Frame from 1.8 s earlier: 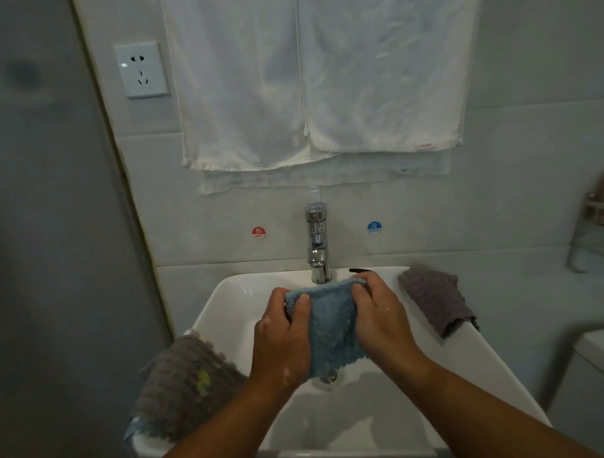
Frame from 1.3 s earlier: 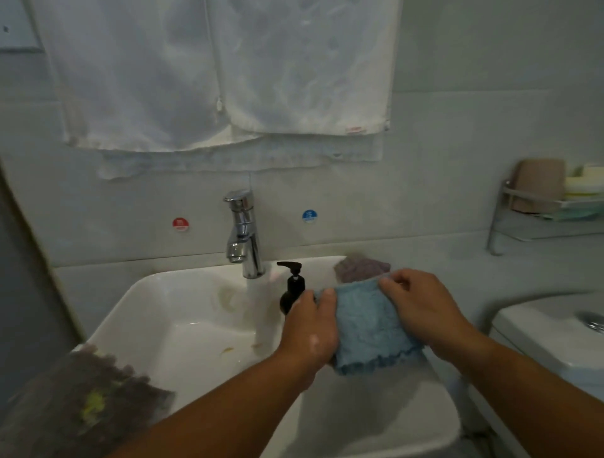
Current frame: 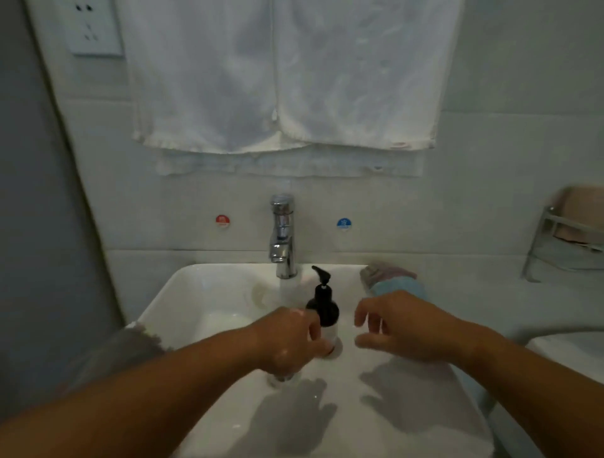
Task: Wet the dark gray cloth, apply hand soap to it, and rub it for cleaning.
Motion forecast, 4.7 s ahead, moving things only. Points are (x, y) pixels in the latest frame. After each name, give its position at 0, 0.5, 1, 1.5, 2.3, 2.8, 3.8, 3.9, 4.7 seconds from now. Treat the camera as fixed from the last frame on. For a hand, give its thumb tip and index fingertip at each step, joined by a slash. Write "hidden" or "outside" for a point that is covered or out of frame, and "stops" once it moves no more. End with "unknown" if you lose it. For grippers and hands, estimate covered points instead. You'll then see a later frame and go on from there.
dark gray cloth: (118, 354) (118, 354) (108, 400) (98, 399) (264, 411) (277, 396) (269, 394) stops
left hand: (331, 340)/(315, 342) (98, 342)/(111, 330) (98, 349)/(107, 338) (80, 353)/(77, 342) (232, 385)/(248, 362) (237, 371)/(251, 363) (241, 392)/(250, 357) (241, 393)/(250, 358) (235, 404)/(247, 362)
right hand: (352, 340)/(357, 326) (164, 375)/(171, 355) (151, 371)/(155, 359) (148, 361)/(151, 352) (283, 380)/(275, 358) (311, 373)/(296, 333) (264, 202)/(268, 194) (265, 199)/(269, 194) (268, 182)/(270, 183)

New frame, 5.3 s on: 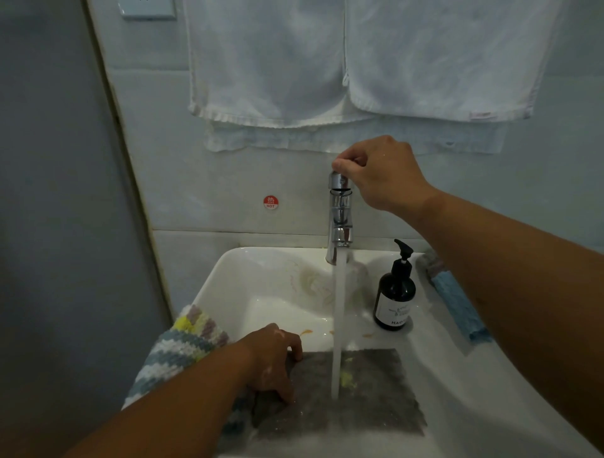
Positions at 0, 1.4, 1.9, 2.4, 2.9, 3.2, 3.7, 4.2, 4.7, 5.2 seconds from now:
black soap pump bottle: (395, 291) (395, 291) (395, 291) (394, 290) (404, 352) (416, 375) (415, 393) (420, 397) (415, 328) (384, 296)
right hand: (336, 158)/(335, 161) (338, 176)/(337, 174) (407, 245)/(434, 218) (372, 296)/(389, 275) (368, 347)/(373, 324) (373, 368)/(359, 302) (375, 392)/(339, 328) (378, 394)/(343, 332) (371, 332)/(372, 251) (349, 295)/(375, 250)

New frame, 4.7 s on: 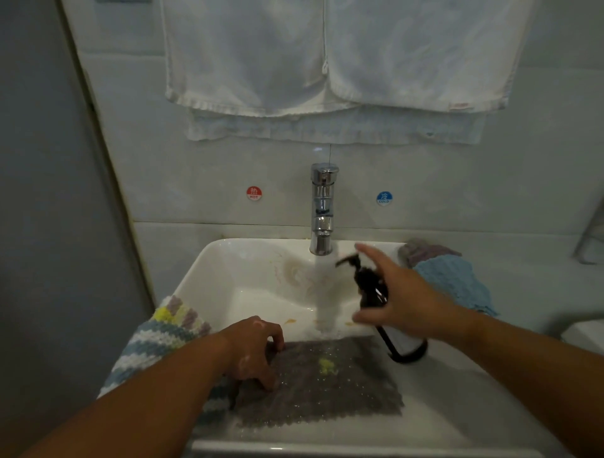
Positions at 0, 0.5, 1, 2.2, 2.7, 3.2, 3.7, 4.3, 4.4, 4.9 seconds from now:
dark gray cloth: (317, 380) (317, 380) (318, 379) (322, 311) (315, 271) (318, 270) (323, 275) hidden hidden hidden
black soap pump bottle: (385, 310) (360, 284) (374, 278) stops
left hand: (279, 381)/(286, 345) (279, 379)/(286, 345) (286, 378)/(288, 344) (303, 271)/(308, 283) (300, 259)/(308, 267) (306, 261)/(315, 272) (321, 266)/(328, 278) (318, 269)/(328, 281) (320, 263)/(330, 274) (309, 250)/(317, 262)
right hand: (352, 318)/(353, 240) (332, 284)/(357, 240) (365, 292)/(387, 255) (325, 280)/(324, 281) (311, 277)/(310, 278) (316, 269)/(316, 280) (323, 281)/(328, 287) (327, 269)/(327, 277) (328, 274)/(330, 283) (320, 284)/(320, 297)

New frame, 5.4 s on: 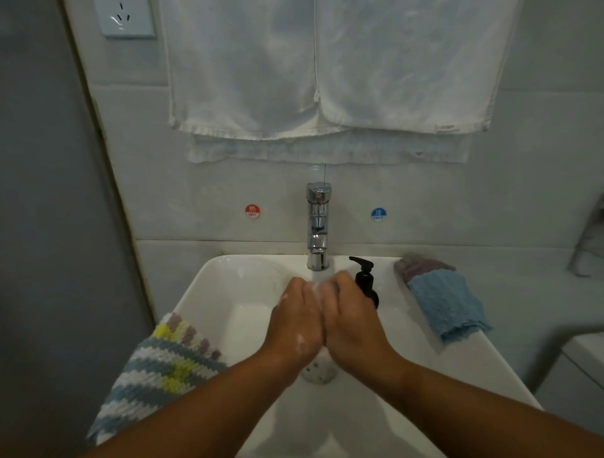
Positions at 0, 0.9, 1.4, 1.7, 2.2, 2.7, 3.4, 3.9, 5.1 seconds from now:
dark gray cloth: hidden (332, 295) (317, 301) (324, 299) (316, 298) (332, 310) (323, 334) (317, 335) (328, 316)
left hand: (308, 278)/(318, 295) (322, 278)/(331, 291) (301, 272)/(310, 280) (313, 279)/(318, 293) (302, 280)/(310, 293) (326, 292)/(331, 307) (281, 314)/(283, 295) (270, 320)/(268, 320) (297, 281)/(305, 285)
right hand: (321, 282)/(320, 290) (325, 295)/(323, 307) (316, 299)/(315, 308) (322, 292)/(321, 302) (320, 293)/(316, 302) (333, 276)/(327, 287) (358, 323)/(353, 318) (377, 325)/(375, 308) (330, 287)/(335, 285)

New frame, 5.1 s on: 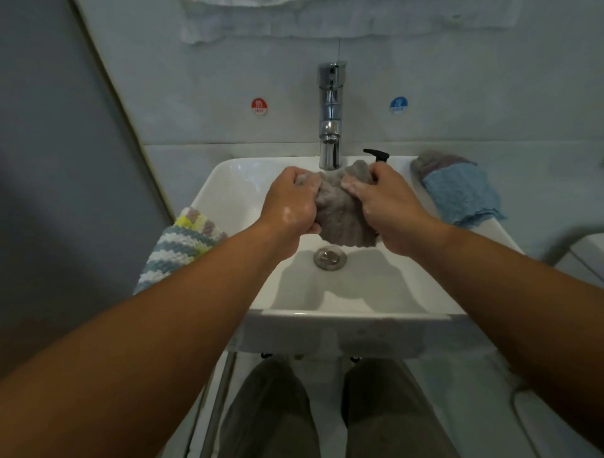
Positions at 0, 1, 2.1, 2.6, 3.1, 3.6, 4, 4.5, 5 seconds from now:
dark gray cloth: (340, 206) (328, 183) (327, 206) (325, 208) (337, 202) (330, 199) (330, 182) (345, 181) (330, 189)
left hand: (309, 171)/(317, 177) (305, 167)/(306, 172) (312, 192)/(321, 187) (310, 209)/(323, 195) (329, 201)/(331, 190) (313, 176)/(309, 165) (317, 161)/(317, 160) (332, 167)/(341, 171) (313, 169)/(318, 173)
right hand: (343, 176)/(348, 176) (331, 181)/(323, 171) (333, 198)/(331, 202) (327, 207)/(322, 195) (351, 201)/(339, 195) (342, 201)/(331, 196) (341, 165)/(331, 171) (356, 158)/(344, 167) (331, 189)/(325, 198)

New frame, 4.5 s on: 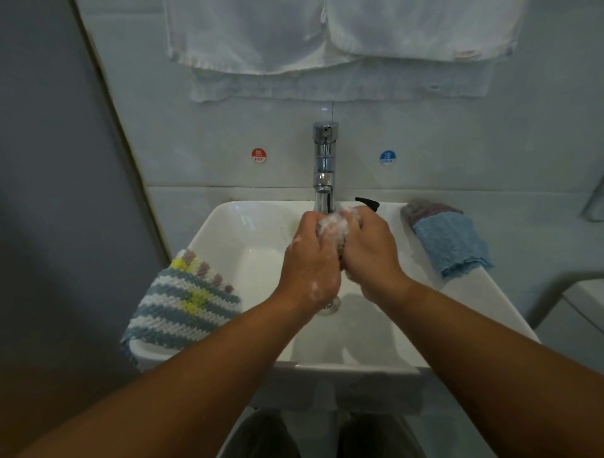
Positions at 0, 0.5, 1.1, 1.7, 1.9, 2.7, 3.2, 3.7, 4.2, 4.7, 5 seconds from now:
dark gray cloth: (337, 229) (322, 236) (338, 231) (333, 231) (321, 235) (326, 233) (345, 239) (331, 232) (327, 238) (344, 234) (338, 234)
left hand: (324, 217)/(332, 220) (306, 217)/(311, 220) (321, 218)/(328, 221) (322, 225)/(329, 234) (302, 216)/(308, 223) (307, 218)/(315, 225) (327, 227)/(334, 234) (314, 218)/(323, 220) (308, 224)/(318, 228) (327, 224)/(335, 226) (319, 227)/(328, 230)
right hand: (347, 207)/(336, 215) (324, 237)/(318, 245) (335, 224)/(335, 221) (339, 212)/(334, 220) (324, 236)/(321, 244) (326, 228)/(321, 243) (341, 229)/(337, 248) (331, 229)/(323, 244) (327, 237)/(320, 251) (344, 228)/(338, 242) (343, 229)/(333, 243)

